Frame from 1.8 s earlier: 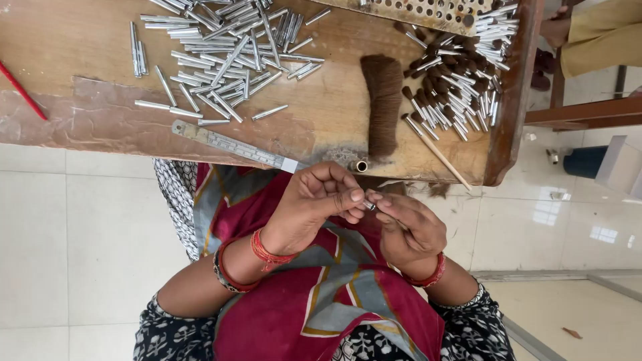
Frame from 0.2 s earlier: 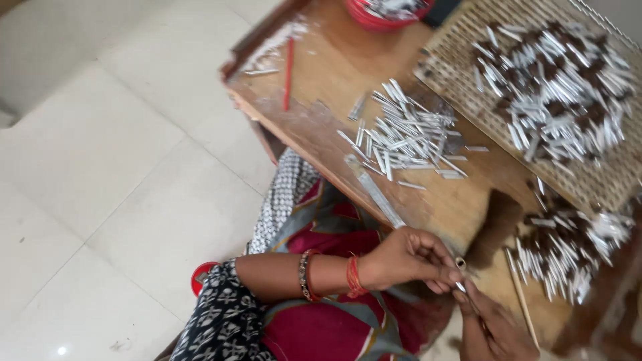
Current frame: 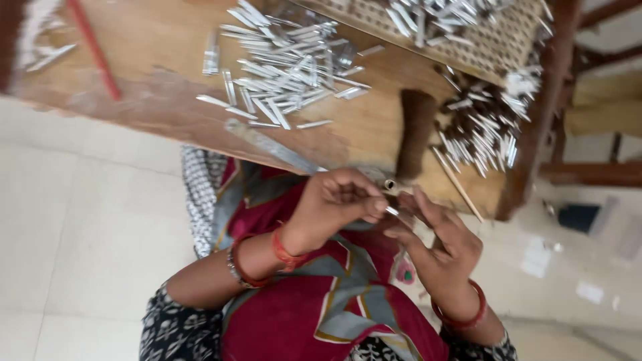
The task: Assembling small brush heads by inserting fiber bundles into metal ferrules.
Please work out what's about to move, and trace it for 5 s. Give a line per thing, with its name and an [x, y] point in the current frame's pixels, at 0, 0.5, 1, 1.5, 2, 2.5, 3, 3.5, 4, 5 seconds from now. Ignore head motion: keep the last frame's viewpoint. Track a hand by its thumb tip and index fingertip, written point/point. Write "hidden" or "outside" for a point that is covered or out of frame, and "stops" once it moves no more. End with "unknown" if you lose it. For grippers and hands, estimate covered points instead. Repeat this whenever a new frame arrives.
silver metal ferrule: [390, 211] [387, 210] [392, 208] [392, 209] [384, 186] [384, 173] [388, 180] [396, 197] [394, 207] [375, 204]
thin wooden stick: [458, 186] [458, 186] [458, 186] [458, 186] [445, 178] [404, 203] [403, 204] [407, 189] [461, 186] [461, 186]
small brown fiber tuft: [403, 219] [401, 215] [405, 213] hidden hidden hidden hidden hidden hidden [364, 199]
left hand: [377, 205]/[376, 197] [375, 204]/[375, 197] [378, 205]/[376, 197] [378, 205]/[377, 198] [381, 190]/[382, 180] [377, 174]/[378, 165] [382, 185]/[382, 175] [391, 207]/[395, 192] [393, 218]/[393, 206] [340, 211]/[345, 199]
right hand: [393, 229]/[417, 189] [401, 224]/[408, 203] [401, 225]/[420, 205] [390, 222]/[407, 202] [455, 196]/[466, 178] [422, 219]/[426, 205] [420, 217]/[424, 206] [416, 203]/[422, 191] [404, 208]/[406, 203] [380, 212]/[381, 200]

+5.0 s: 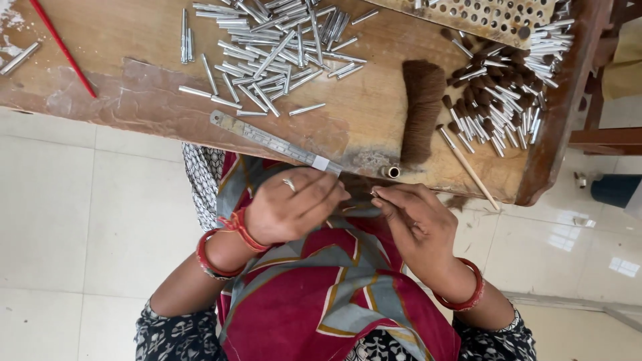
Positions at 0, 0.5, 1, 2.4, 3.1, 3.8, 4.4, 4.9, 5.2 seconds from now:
silver metal ferrule: [375, 194] [342, 185] [340, 185] hidden hidden hidden hidden hidden hidden
small brown fiber tuft: [363, 189] [332, 181] [331, 181] hidden hidden hidden hidden hidden hidden
small brown fiber tuft: hidden hidden hidden hidden hidden [405, 178] [401, 206] [397, 209] [363, 202]
left hand: [336, 203]/[341, 191] [304, 186]/[309, 163] [307, 187]/[312, 165] [417, 157]/[460, 86] [413, 159]/[457, 86] [401, 163]/[417, 107] [391, 210]/[395, 204] [393, 214]/[392, 216] [380, 207]/[377, 198]
right hand: [381, 202]/[381, 189] [353, 195]/[347, 184] [352, 200]/[345, 186] [429, 186]/[423, 170] [417, 185]/[419, 177] [418, 194]/[414, 175] [410, 212]/[411, 206] [401, 220]/[406, 207] [424, 205]/[430, 196]

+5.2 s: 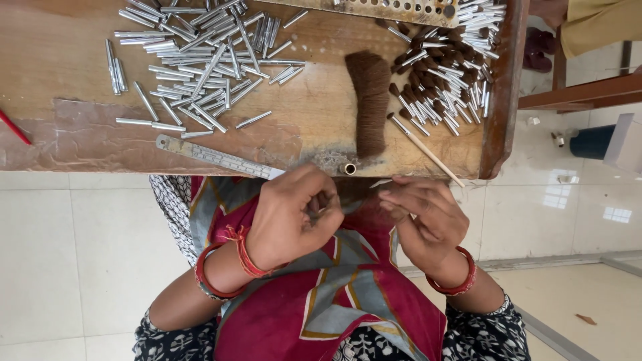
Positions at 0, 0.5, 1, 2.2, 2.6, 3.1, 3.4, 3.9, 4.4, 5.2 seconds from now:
small brass cup mould: [350, 168] [359, 178] [356, 181] [358, 180] [354, 175] [354, 172] [352, 175] [352, 169] stops
small brown fiber tuft: [323, 208] [359, 176] [358, 181] [360, 179] [355, 174] [354, 171] [352, 172] [364, 205] [366, 210] [351, 218]
left hand: [341, 210]/[336, 201] [349, 183]/[358, 163] [346, 189]/[357, 152] [353, 191]/[345, 166] [350, 186]/[347, 170] [345, 184]/[344, 168] [348, 185]/[345, 175] [353, 209]/[361, 207] [350, 210]/[353, 213] [348, 222]/[350, 225]
right hand: [384, 201]/[387, 192] [372, 185]/[370, 173] [365, 201]/[372, 170] [360, 187]/[362, 168] [360, 185]/[359, 166] [355, 183]/[355, 162] [357, 177]/[356, 166] [376, 206]/[373, 197] [381, 211]/[378, 204] [365, 223]/[359, 212]

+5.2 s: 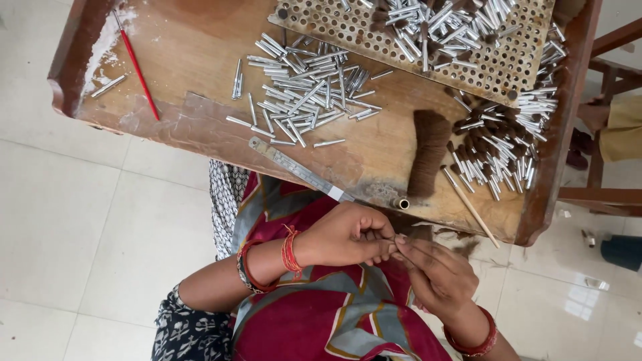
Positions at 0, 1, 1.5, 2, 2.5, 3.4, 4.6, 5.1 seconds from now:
silver metal ferrule: hidden [401, 204] [409, 241] [403, 238] [402, 228] [403, 232] [408, 226] [401, 189]
thin wooden stick: [472, 210] [472, 210] [472, 210] [472, 210] [472, 210] [472, 210] [472, 210] [465, 188]
small brown fiber tuft: [394, 244] [406, 230] [412, 243] [407, 239] [411, 232] [415, 237] hidden hidden
left hand: [391, 247]/[392, 250] [391, 210]/[404, 191] [399, 226]/[398, 222] [394, 224]/[392, 222] [389, 220]/[386, 214] [392, 227]/[390, 222] [393, 227]/[391, 215] [396, 194]/[395, 184]
right hand: [405, 252]/[404, 240] [416, 241]/[417, 233] [416, 247]/[422, 240] [408, 241]/[415, 232] [413, 235]/[416, 219] [412, 245]/[420, 224] [401, 238]/[416, 218] [466, 202]/[474, 188]

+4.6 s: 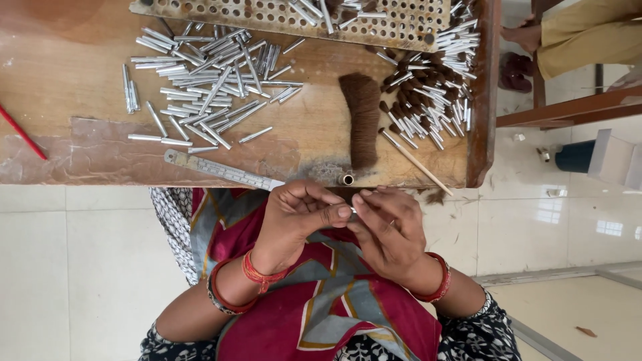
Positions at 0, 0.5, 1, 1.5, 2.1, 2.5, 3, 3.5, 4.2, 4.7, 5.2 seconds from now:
silver metal ferrule: [353, 210] [335, 173] [337, 176] [341, 181] [351, 193] [355, 204] [361, 211] [358, 208] [360, 205] [343, 207] [351, 218]
thin wooden stick: [418, 164] [405, 153] [366, 198] [362, 200] [367, 184] [418, 167] stops
small brown fiber tuft: hidden hidden hidden hidden hidden hidden hidden hidden [365, 192] [349, 201] hidden
left hand: [339, 213]/[335, 201] [331, 181]/[328, 169] [334, 182]/[329, 170] [337, 189]/[330, 179] [350, 205]/[349, 191] [352, 214]/[352, 201] [355, 221]/[360, 208] [351, 218]/[354, 204] [356, 238]/[344, 215] [343, 219]/[343, 204] [352, 230]/[348, 219]
right hand: [349, 223]/[357, 200] [409, 167]/[412, 152] [387, 211]/[376, 195] [374, 209]/[367, 194] [376, 194]/[378, 180] [362, 205]/[366, 199] [367, 209]/[374, 205] [365, 210]/[369, 200] [367, 215]/[377, 196] [364, 208]/[362, 195] [359, 215]/[362, 212]

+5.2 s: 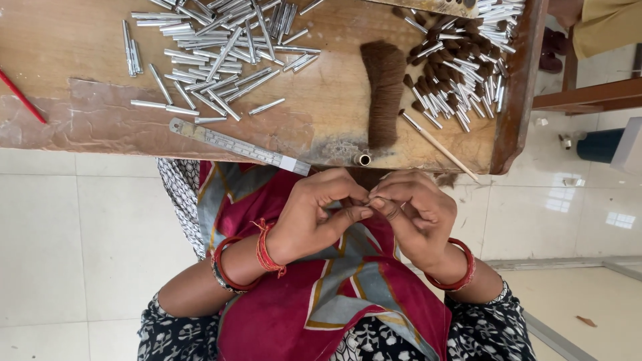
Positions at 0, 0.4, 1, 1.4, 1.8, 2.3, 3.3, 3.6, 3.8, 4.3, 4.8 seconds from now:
silver metal ferrule: [367, 203] [369, 206] [348, 198] [324, 190] [320, 183] [318, 184] hidden hidden hidden hidden hidden
left hand: [368, 215]/[364, 204] [368, 217]/[367, 206] [346, 207]/[344, 198] [293, 175]/[300, 168] [280, 168]/[281, 152] [281, 169]/[281, 158] [380, 132]/[404, 77] [388, 133]/[416, 76] [390, 145]/[423, 66] [381, 140]/[419, 62] [387, 129]/[421, 60]
right hand: [376, 200]/[379, 197] [378, 204]/[381, 201] [359, 207]/[369, 188] [335, 198]/[331, 189] [332, 192]/[326, 181] [329, 195]/[324, 185] [412, 179]/[391, 159] [415, 173]/[397, 155] [407, 173]/[398, 156] [400, 167]/[396, 157] [399, 175]/[392, 163]

